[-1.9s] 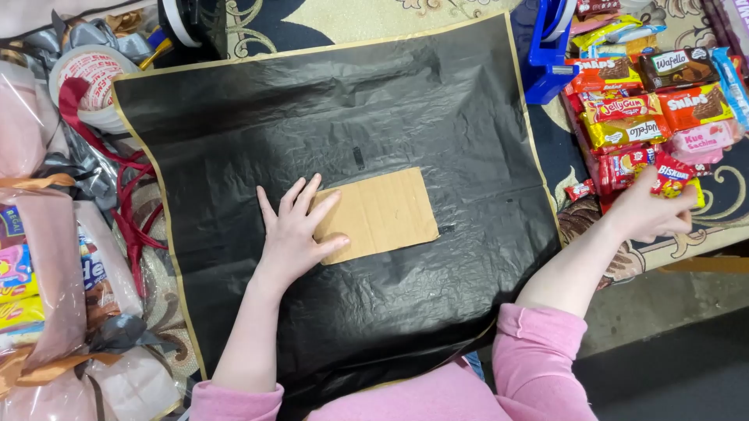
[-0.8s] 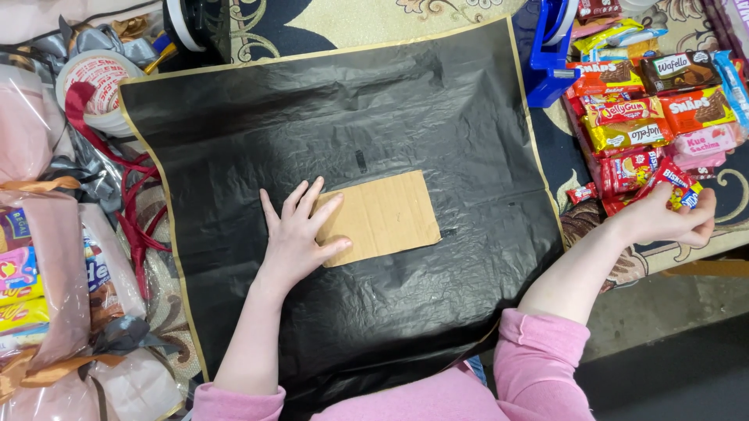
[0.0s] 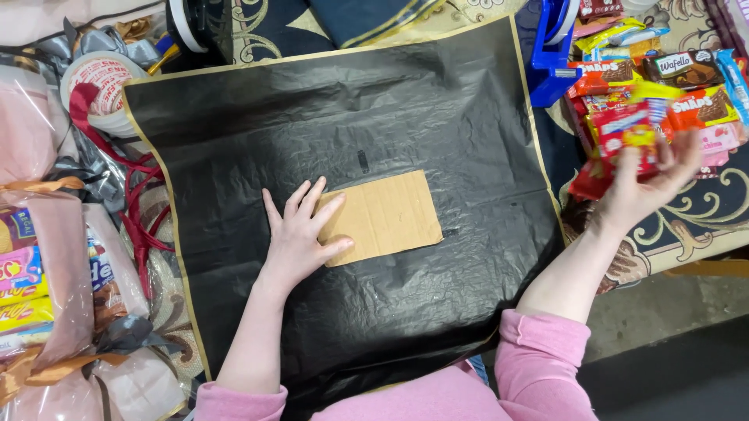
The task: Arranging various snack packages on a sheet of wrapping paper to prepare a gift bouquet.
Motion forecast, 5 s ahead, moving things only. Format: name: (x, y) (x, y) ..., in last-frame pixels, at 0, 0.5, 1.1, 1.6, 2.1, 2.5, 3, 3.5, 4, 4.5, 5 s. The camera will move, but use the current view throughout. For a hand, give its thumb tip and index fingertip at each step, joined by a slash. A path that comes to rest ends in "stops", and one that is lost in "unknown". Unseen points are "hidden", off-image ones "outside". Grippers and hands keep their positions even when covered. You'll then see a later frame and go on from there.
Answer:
large pink wafer pack: hidden hidden hidden hidden hidden (594, 162) (597, 181) (596, 158) (640, 140) (613, 140) (650, 136)
gold Wafello packet: (630, 133) (630, 133) (630, 133) (630, 133) (625, 130) (629, 134) (638, 157) (649, 157) (602, 153) (591, 154) (558, 159)
red Biskuat packet: hidden hidden hidden hidden (602, 98) (601, 100) (608, 118) (635, 104) (598, 108) (582, 115) (615, 114)
red Biskuat packet: (634, 168) (634, 168) (634, 168) (632, 166) (630, 166) (635, 172) (645, 195) (656, 200) (626, 198) (607, 204) (563, 205)
bunch of red Biskuat and yellow packets: (624, 134) (547, 143) (557, 136) stops
red JellyGum packet: (624, 110) (624, 110) (624, 110) (624, 110) (620, 105) (620, 111) (628, 132) (639, 129) (589, 127) hidden hidden
right hand: (630, 146)/(698, 133) (531, 159)/(552, 128) (657, 182)/(674, 178) (657, 173)/(654, 180) (646, 160)/(651, 178) (647, 166)/(651, 166) (658, 190)/(659, 190) (663, 197)/(695, 193) (662, 198)/(660, 181) (619, 178)/(642, 165) (674, 175)/(672, 167)

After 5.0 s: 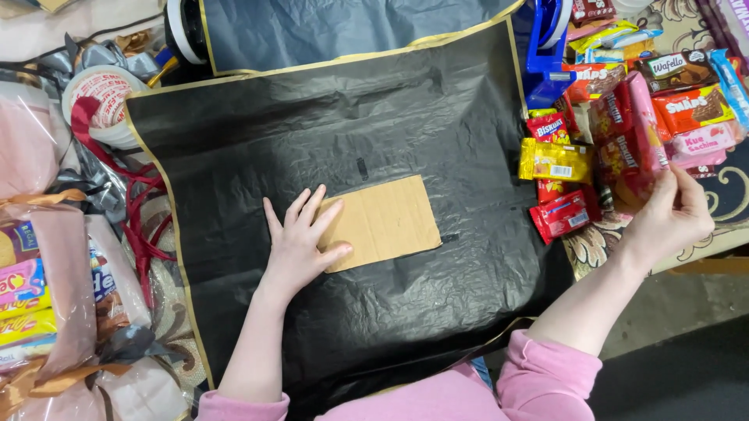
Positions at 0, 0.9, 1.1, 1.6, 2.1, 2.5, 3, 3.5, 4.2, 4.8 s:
large pink wafer pack: (645, 134) (454, 192) (405, 205) (418, 183) (398, 179) (407, 185) (356, 196) (336, 219) (283, 214) (369, 217)
orange Snaps packet: (593, 78) (593, 78) (593, 78) (593, 78) (593, 78) (593, 78) (593, 78) (588, 80) (631, 90) (558, 187)
red Biskuat packet: (611, 113) (421, 213) (379, 232) (388, 228) (364, 214) (387, 217) (454, 203) (512, 195) stops
red Biskuat packet: (620, 156) (475, 219) (433, 226) (432, 211) (446, 229) (398, 245) (469, 226) (537, 221) stops
left hand: (348, 248)/(340, 204) (344, 240)/(352, 204) (370, 237)/(370, 207) (385, 236)/(372, 206) (356, 215)/(343, 193) (364, 228)/(368, 206) (285, 202)/(304, 193) (267, 224)/(283, 210) (203, 227)/(224, 214) (300, 198)/(322, 196)
right hand: (671, 172)/(668, 165) (509, 182)/(505, 180) (453, 182)/(444, 177) (417, 217)/(449, 178) (437, 216)/(448, 183) (383, 243)/(404, 181) (457, 212)/(453, 184) (585, 102)/(595, 73) (619, 98)/(625, 75) (411, 225)/(409, 186)

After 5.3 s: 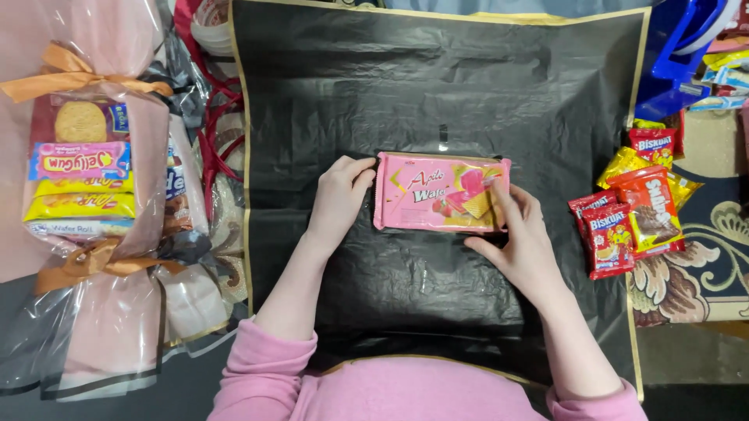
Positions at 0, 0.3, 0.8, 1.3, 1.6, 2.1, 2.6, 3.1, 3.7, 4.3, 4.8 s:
large pink wafer pack: (441, 193) (439, 185) (462, 166) (440, 181) (441, 186) stops
left hand: (370, 170)/(374, 161) (372, 174)/(380, 163) (395, 175)/(390, 182) (382, 181)/(379, 195) (386, 200)/(379, 151) (399, 223)/(396, 156) (396, 223)/(395, 159) (400, 225)/(395, 155) (388, 214)/(395, 166) stops
right hand: (468, 241)/(498, 177) (470, 224)/(483, 181) (512, 177)/(518, 165) (483, 188)/(502, 173) (486, 189)/(514, 153) (472, 205)/(503, 157) (471, 205)/(498, 158) (470, 208)/(498, 155) (470, 209)/(498, 162) (504, 188)/(502, 161) (503, 192)/(502, 166)

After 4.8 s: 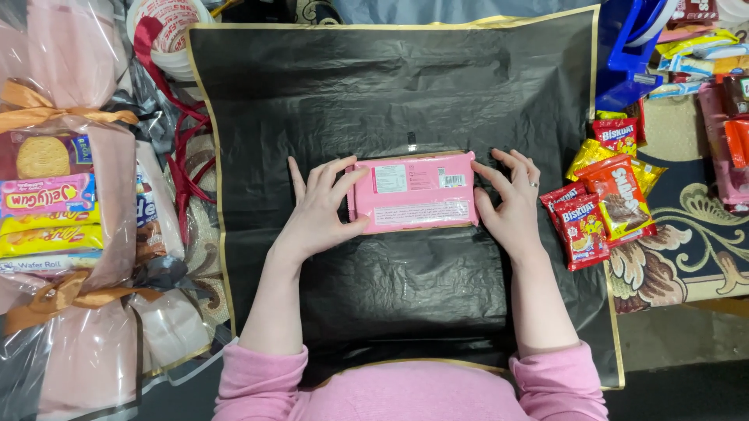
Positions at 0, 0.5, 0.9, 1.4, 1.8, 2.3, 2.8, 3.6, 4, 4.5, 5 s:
gold Wafello packet: (591, 158) (591, 158) (591, 158) (616, 169) (611, 165) (545, 158) (541, 162) (474, 158) (405, 186) (428, 182) (389, 191)
orange Snaps packet: (618, 196) (603, 169) (634, 178) (534, 171) (534, 171) (534, 171) (517, 166) (430, 157) (361, 187) (369, 192) (356, 192)
left hand: (365, 222)/(368, 173) (368, 221)/(368, 171) (367, 220)/(367, 172) (367, 220)/(366, 170) (366, 220)/(366, 170) (365, 223)/(367, 172) (365, 223)/(367, 173) (352, 185)/(360, 172) (367, 189)/(358, 155) (373, 200)/(358, 159) (368, 205)/(360, 158)
right hand: (478, 191)/(473, 166) (607, 184)/(621, 164) (631, 192)/(655, 179) (581, 165)/(597, 140) (631, 181)/(637, 160) (578, 168)/(565, 162) (525, 182)/(558, 150) (470, 169)/(504, 123) (409, 192)/(423, 175) (430, 183)/(446, 160) (395, 194)/(411, 177)

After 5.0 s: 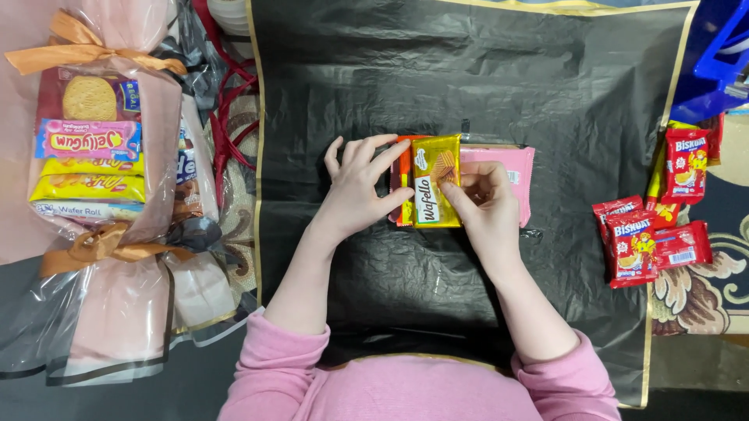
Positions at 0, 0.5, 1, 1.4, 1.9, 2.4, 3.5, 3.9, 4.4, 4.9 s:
red Biskuat packet: (616, 209) (616, 209) (616, 209) (616, 209) (607, 160) (477, 157) (466, 181) hidden hidden hidden
red Biskuat packet: (632, 247) (632, 247) (632, 247) (629, 246) (638, 192) (508, 196) (498, 185) (478, 188) (475, 184) (474, 183)
left hand: (410, 193)/(410, 143) (401, 187)/(403, 136) (401, 191)/(400, 137) (400, 187)/(401, 139) (412, 207)/(408, 139) (420, 228)/(409, 140) (420, 230)/(409, 139) (420, 230)/(410, 140) (422, 231)/(411, 142) (407, 173)/(389, 160)
right hand: (441, 185)/(461, 170) (441, 196)/(453, 173) (495, 185)/(492, 175) (623, 233)/(642, 233) (612, 187)/(638, 183) (482, 195)/(514, 161) (505, 182)/(531, 148) (480, 182)/(497, 146) (479, 178)/(492, 154) (480, 182)/(491, 165)

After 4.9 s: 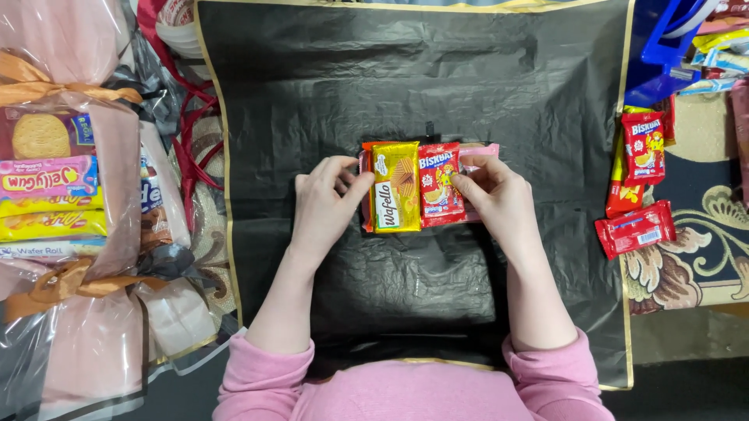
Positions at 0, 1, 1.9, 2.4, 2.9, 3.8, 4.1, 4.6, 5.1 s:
gold Wafello packet: (396, 187) (343, 163) (344, 167) (338, 164) (337, 161) (330, 157) (333, 160) (345, 178) (399, 188)
orange Snaps packet: (367, 187) (361, 145) (364, 148) (359, 144) (357, 142) (418, 173) (395, 186) (393, 185) (368, 154)
red Biskuat packet: hidden (394, 188) (394, 188) (394, 188) (383, 188) (378, 190) hidden hidden hidden
red Biskuat packet: (441, 184) (431, 180) (442, 186) (435, 187) (436, 167) stops
left hand: (378, 179)/(360, 167) (333, 162)/(331, 153) (337, 167)/(332, 155) (331, 163)/(326, 155) (329, 161)/(322, 153) (329, 154)/(324, 164) (331, 155)/(326, 167) (334, 162)/(336, 178) (393, 195)/(385, 191)
right hand: (451, 182)/(460, 164) (443, 182)/(451, 164) (448, 188)/(462, 177) (435, 191)/(451, 166) (390, 227)/(388, 183) (437, 200)/(447, 171) (408, 213)/(419, 188) (400, 221)/(403, 184) (418, 210)/(421, 198)

